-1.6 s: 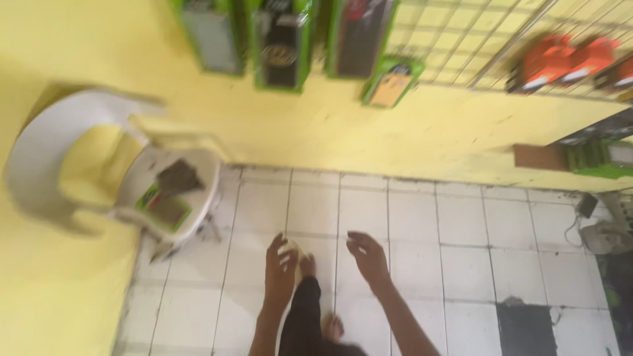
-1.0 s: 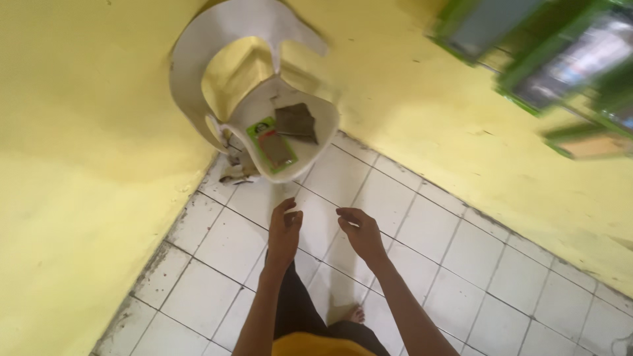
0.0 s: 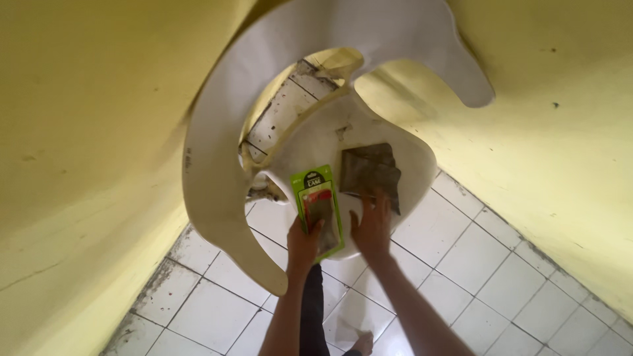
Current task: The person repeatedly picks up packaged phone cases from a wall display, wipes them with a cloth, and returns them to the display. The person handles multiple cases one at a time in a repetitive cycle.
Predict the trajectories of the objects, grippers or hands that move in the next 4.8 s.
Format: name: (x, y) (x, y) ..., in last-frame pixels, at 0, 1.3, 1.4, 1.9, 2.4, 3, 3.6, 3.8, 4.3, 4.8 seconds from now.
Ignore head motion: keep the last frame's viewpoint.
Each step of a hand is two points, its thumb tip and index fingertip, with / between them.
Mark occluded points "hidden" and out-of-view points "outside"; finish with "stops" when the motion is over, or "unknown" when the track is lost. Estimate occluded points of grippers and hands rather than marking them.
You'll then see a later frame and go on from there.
packaged dark phone case with red camera trim: (318, 211) outside outside outside hidden hidden outside outside outside (439, 314)
dark brown cloth: (371, 173) outside outside outside outside outside outside (452, 317) (402, 216) (366, 158)
left hand: (321, 221)/(313, 213) outside/(564, 330) outside/(582, 325) outside outside outside (581, 301)/(609, 271) (459, 283)/(494, 246) (316, 289)/(341, 277) (376, 252)/(376, 244)
right hand: (350, 216)/(359, 189) outside outside outside outside unknown

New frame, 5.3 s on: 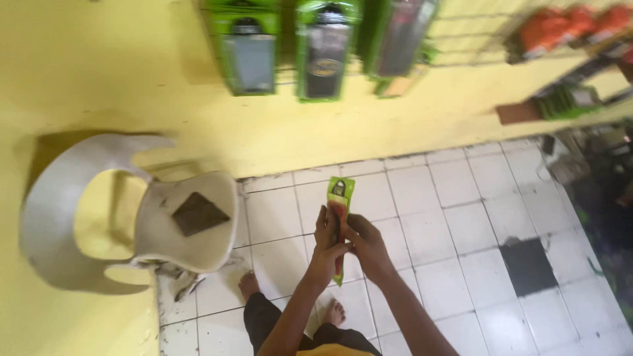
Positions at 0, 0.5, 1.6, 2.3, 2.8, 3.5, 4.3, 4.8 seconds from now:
packaged dark phone case with red camera trim: (338, 223) (512, 175) (492, 10) (528, 22) stops
packaged translucent phone case with red camera trim: (579, 97) (579, 97) (579, 97) (579, 97) (579, 97) (579, 97) (471, 103) (461, 120)
stack of green phone case packages: (564, 104) (564, 104) (564, 104) (564, 104) (564, 104) (564, 104) (462, 110) (461, 122)
left hand: (346, 247)/(334, 208) (418, 197)/(416, 151) (408, 98)/(404, 56) (438, 152)/(433, 142) (508, 134)/(503, 128) (491, 97)/(472, 86) (498, 88)/(442, 94) (497, 106)/(451, 115)
right hand: (346, 226)/(339, 218) (450, 177)/(437, 179) (426, 73)/(425, 82) (499, 153)/(495, 139) (580, 142)/(562, 138) (542, 99)/(521, 113) (522, 71)/(505, 79) (517, 81)/(501, 82)

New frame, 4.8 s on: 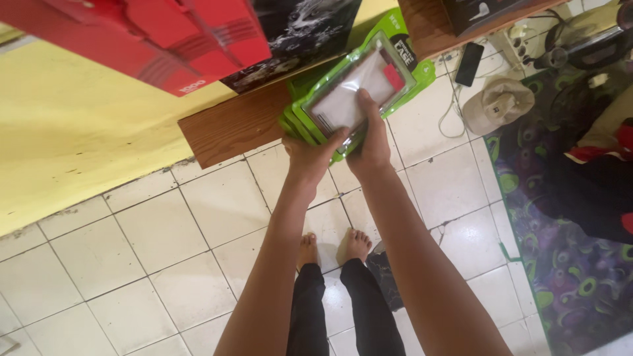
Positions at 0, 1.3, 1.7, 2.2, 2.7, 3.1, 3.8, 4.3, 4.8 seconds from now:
packaged translucent phone case with red camera trim: (356, 91) hidden hidden outside outside outside outside outside hidden
stack of green phone case packages: (346, 104) outside outside outside outside outside outside stops
left hand: (344, 133)/(299, 130) outside outside outside outside outside outside outside outside
right hand: (367, 96)/(353, 89) outside outside outside outside outside outside outside unknown

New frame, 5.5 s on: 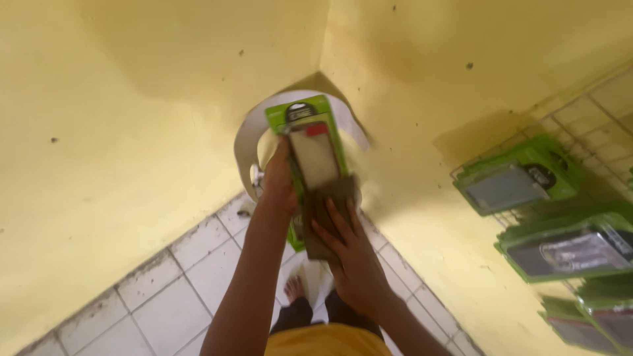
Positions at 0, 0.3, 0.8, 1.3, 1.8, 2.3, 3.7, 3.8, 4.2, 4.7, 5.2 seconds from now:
dark brown cloth: (331, 213) (370, 220) (330, 232) (337, 159) (301, 194) (328, 267) (324, 227) stops
packaged translucent phone case with red camera trim: (312, 153) (329, 204) (315, 218) (313, 221) (304, 182) (276, 234) (414, 316) (438, 336) outside (605, 339) (596, 327)
left hand: (279, 142)/(306, 138) (306, 173)/(308, 176) (295, 200)/(311, 187) (297, 205)/(315, 202) (284, 184)/(303, 179) (262, 219)/(276, 219) (410, 307)/(406, 265) (438, 328)/(441, 284) outside (613, 340)/outside (599, 339)/(629, 314)
right hand: (335, 261)/(317, 227) (383, 220)/(371, 213) (340, 236)/(344, 219) (316, 189)/(318, 156) (296, 224)/(287, 195) (334, 256)/(338, 243) (441, 313)/(429, 304) (468, 341)/(455, 329) outside outside (623, 346)/outside

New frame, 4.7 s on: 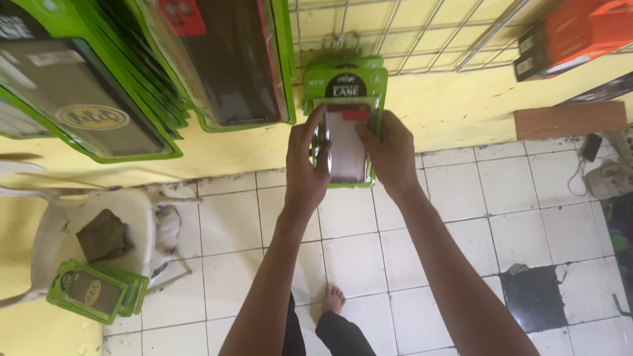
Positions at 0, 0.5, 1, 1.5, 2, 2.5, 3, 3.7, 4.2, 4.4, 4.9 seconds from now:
dark brown cloth: (104, 236) (104, 236) (104, 236) (104, 236) (104, 236) (104, 236) (104, 236) (104, 236) (127, 231) (153, 224) (176, 299)
packaged translucent phone case with red camera trim: (345, 130) (344, 116) (328, 151) stops
stack of green phone case packages: (99, 292) (99, 292) (99, 292) (99, 292) (99, 292) (99, 292) (77, 323) (65, 306) stops
packaged black phone case with gold logo: (90, 292) (90, 292) (90, 292) (90, 292) (90, 292) (96, 308) (90, 299) (87, 315) (78, 333) (86, 330) outside
left hand: (327, 144)/(322, 105) (331, 143)/(323, 101) (273, 290)/(252, 264) outside (115, 329)/(104, 327) (106, 334)/(90, 332) (111, 325)/(84, 324) (110, 327)/(106, 319) (104, 334)/(108, 331) (110, 334)/(116, 331) outside/(90, 355)
right hand: (361, 127)/(363, 123) (357, 125)/(367, 111) (334, 268)/(344, 249) (194, 337)/(196, 321) (130, 309)/(134, 286) (131, 315)/(131, 291) (125, 298)/(126, 284) (132, 304)/(133, 292) (149, 251)/(129, 240) (166, 236)/(161, 224) (175, 292)/(189, 274)

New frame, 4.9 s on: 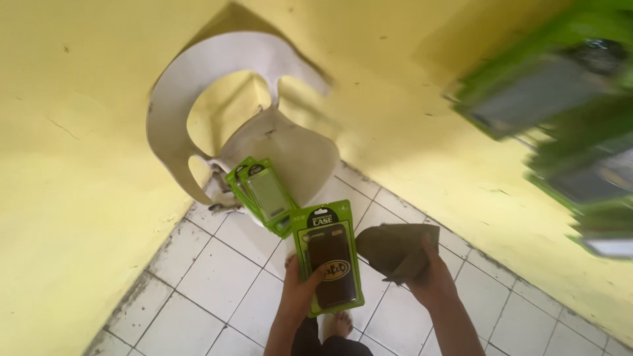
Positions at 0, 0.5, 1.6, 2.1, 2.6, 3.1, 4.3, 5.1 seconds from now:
dark brown cloth: (398, 249) (449, 323) outside outside (373, 355) (340, 242) (316, 179) (316, 179)
packaged black phone case with gold logo: (328, 259) (398, 322) outside outside (334, 273) (263, 250) (500, 330) outside
left hand: (321, 265)/(315, 249) (380, 315)/(385, 291) (462, 348)/(469, 302) (410, 337)/(428, 309) (295, 284)/(324, 262) (239, 251)/(260, 241) (456, 306)/(446, 262) outside
right hand: (419, 246)/(415, 236) outside/(439, 297) outside/(531, 337) outside/(631, 275) outside (342, 240)/(341, 224) (486, 301)/(469, 292) outside

